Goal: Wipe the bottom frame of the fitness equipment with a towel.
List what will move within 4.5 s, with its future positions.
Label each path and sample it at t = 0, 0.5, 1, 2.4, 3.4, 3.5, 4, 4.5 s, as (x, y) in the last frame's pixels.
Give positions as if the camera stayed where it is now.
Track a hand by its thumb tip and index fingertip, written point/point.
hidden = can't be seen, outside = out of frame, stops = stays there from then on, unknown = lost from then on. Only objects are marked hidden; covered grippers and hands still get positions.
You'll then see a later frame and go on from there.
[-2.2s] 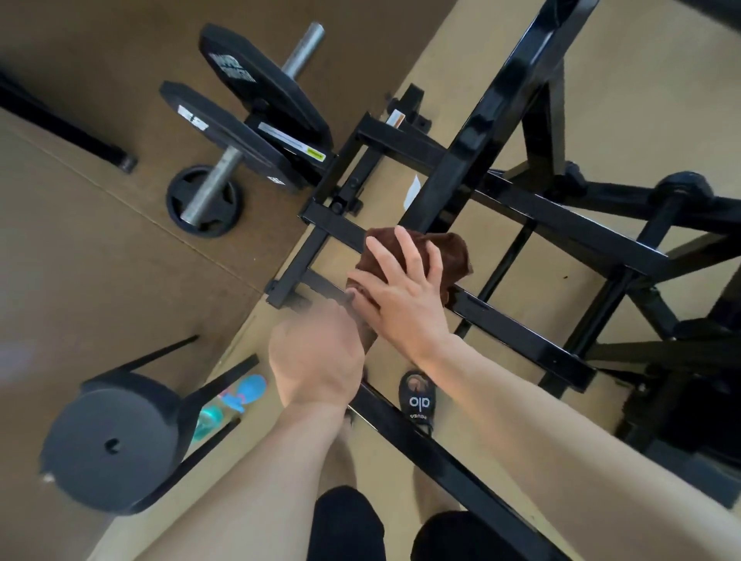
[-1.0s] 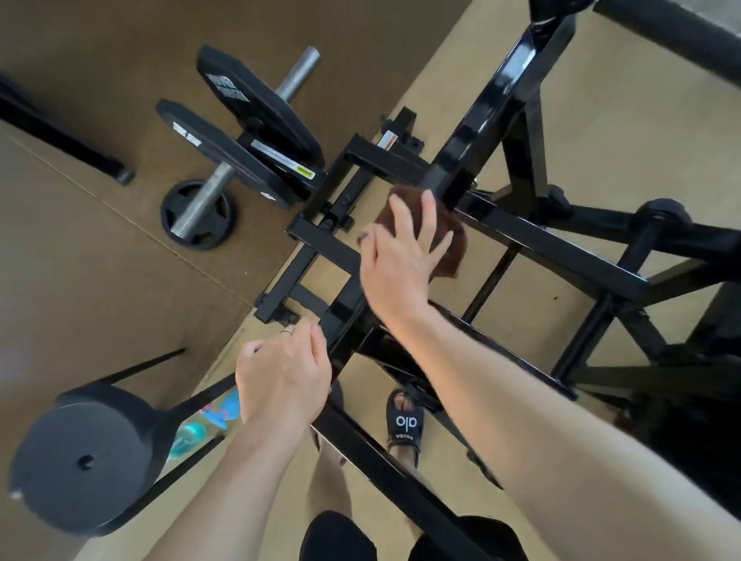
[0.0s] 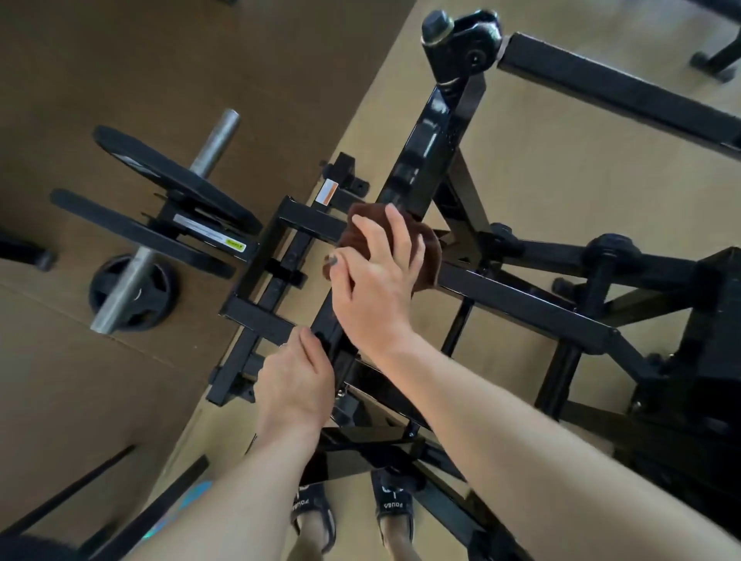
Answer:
brown towel: (387, 246) (424, 177) (430, 167) (443, 157) (459, 131) (464, 128) (483, 209) (463, 196)
left hand: (301, 332)/(314, 360) (301, 333)/(314, 364) (304, 333)/(315, 357) (391, 202)/(386, 211) (380, 191)/(382, 217) (378, 193)/(380, 218) (390, 186)/(384, 218) (389, 184)/(386, 216)
right hand: (342, 262)/(333, 274) (377, 181)/(371, 199) (389, 165)/(383, 182) (400, 159)/(386, 164) (485, 99)/(484, 88) (483, 106)/(484, 93) (492, 185)/(479, 184) (476, 169)/(463, 168)

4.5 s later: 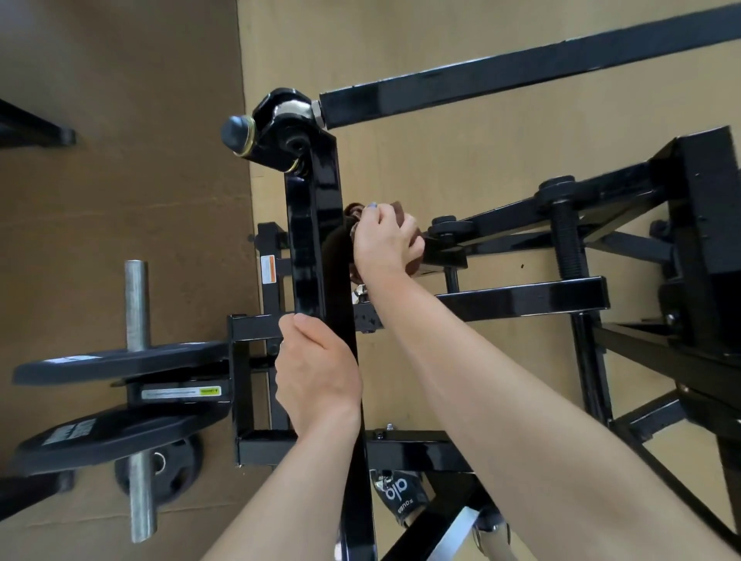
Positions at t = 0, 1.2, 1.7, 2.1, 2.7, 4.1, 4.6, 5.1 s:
brown towel: (384, 239) (412, 256) (439, 260) (370, 236) (375, 239) (368, 306) (412, 300) (399, 302)
right hand: (380, 210)/(368, 210) (410, 230)/(414, 230) (433, 233)/(450, 240) (356, 218)/(350, 213) (391, 223)/(386, 215) (367, 349)/(352, 325) (419, 331)/(389, 304) (399, 339)/(362, 309)

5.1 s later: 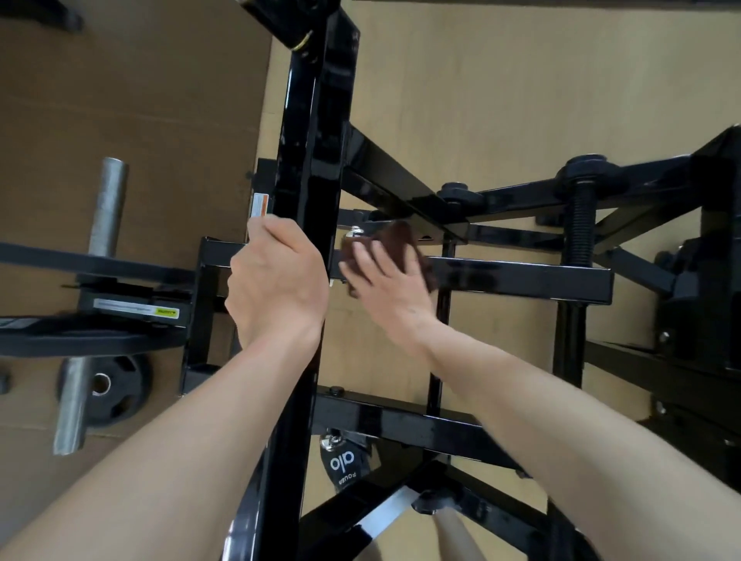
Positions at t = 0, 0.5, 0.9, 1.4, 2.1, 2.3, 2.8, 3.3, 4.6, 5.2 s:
brown towel: (388, 257) (559, 283) (368, 256) (509, 270) (532, 271) (402, 260) (535, 271) (569, 272) (391, 259) (397, 270)
right hand: (380, 297)/(347, 255) (562, 333)/(529, 278) (356, 294)/(325, 260) (464, 286)/(471, 245) (488, 276)/(501, 243) (375, 278)/(372, 241) (491, 278)/(501, 247) (541, 290)/(542, 254) (405, 295)/(365, 253) (401, 305)/(366, 263)

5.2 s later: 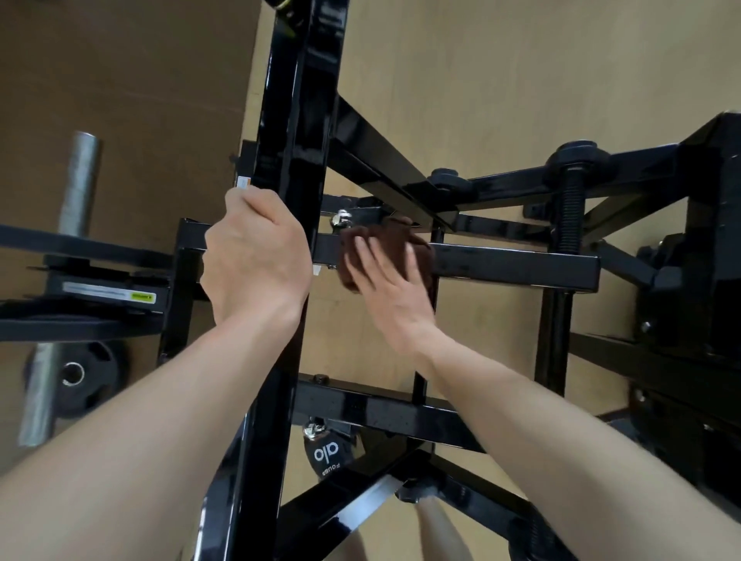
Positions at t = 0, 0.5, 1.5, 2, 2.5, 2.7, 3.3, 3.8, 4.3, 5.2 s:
brown towel: (386, 254) (403, 247) (419, 411) (358, 395) (496, 423) (430, 412) (553, 446) (414, 407) (487, 427) (461, 421)
left hand: (238, 190)/(262, 219) (238, 188)/(263, 218) (277, 338)/(227, 321) (276, 385)/(220, 358) (272, 380)/(214, 358) stops
right hand: (388, 290)/(353, 247) (418, 276)/(374, 248) (430, 443)/(397, 414) (355, 428)/(328, 404) (523, 475)/(470, 426) (424, 447)/(393, 413) (558, 476)/(535, 432) (393, 434)/(370, 403) (471, 452)/(442, 418) (438, 443)/(413, 411)

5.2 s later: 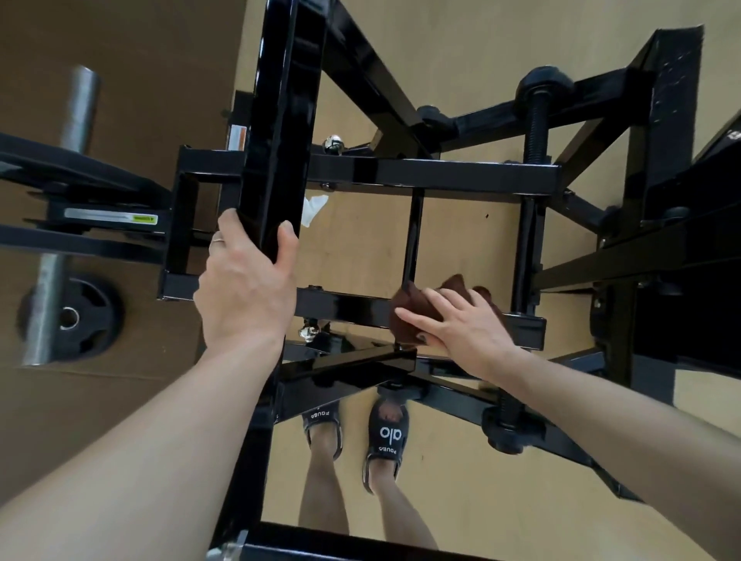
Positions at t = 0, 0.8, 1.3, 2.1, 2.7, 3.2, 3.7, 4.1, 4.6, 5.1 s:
brown towel: (440, 310) (465, 315) (517, 227) (514, 247) (516, 246) (424, 227) (403, 262) (407, 230) (399, 280) (406, 244)
right hand: (420, 329)/(398, 306) (461, 322)/(445, 296) (503, 260)/(497, 255) (510, 283)/(500, 283) (507, 284)/(499, 275) (435, 252)/(417, 241) (407, 283)/(389, 272) (406, 232)/(396, 209) (401, 295)/(390, 297) (398, 246)/(389, 231)

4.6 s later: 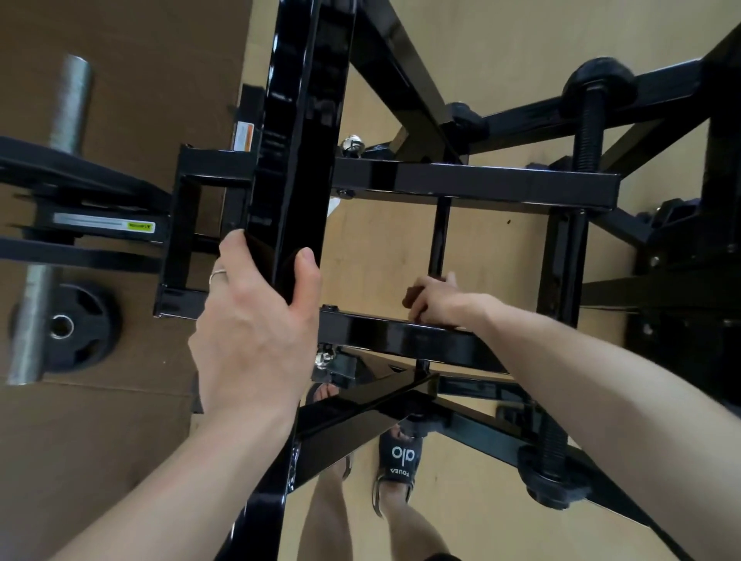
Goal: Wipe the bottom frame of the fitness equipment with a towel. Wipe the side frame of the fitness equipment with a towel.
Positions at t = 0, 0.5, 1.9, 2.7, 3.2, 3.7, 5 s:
brown towel: (421, 297) (430, 257) (445, 291) hidden hidden hidden hidden
right hand: (424, 315)/(411, 316) (421, 260)/(410, 242) (446, 303)/(424, 311) unknown

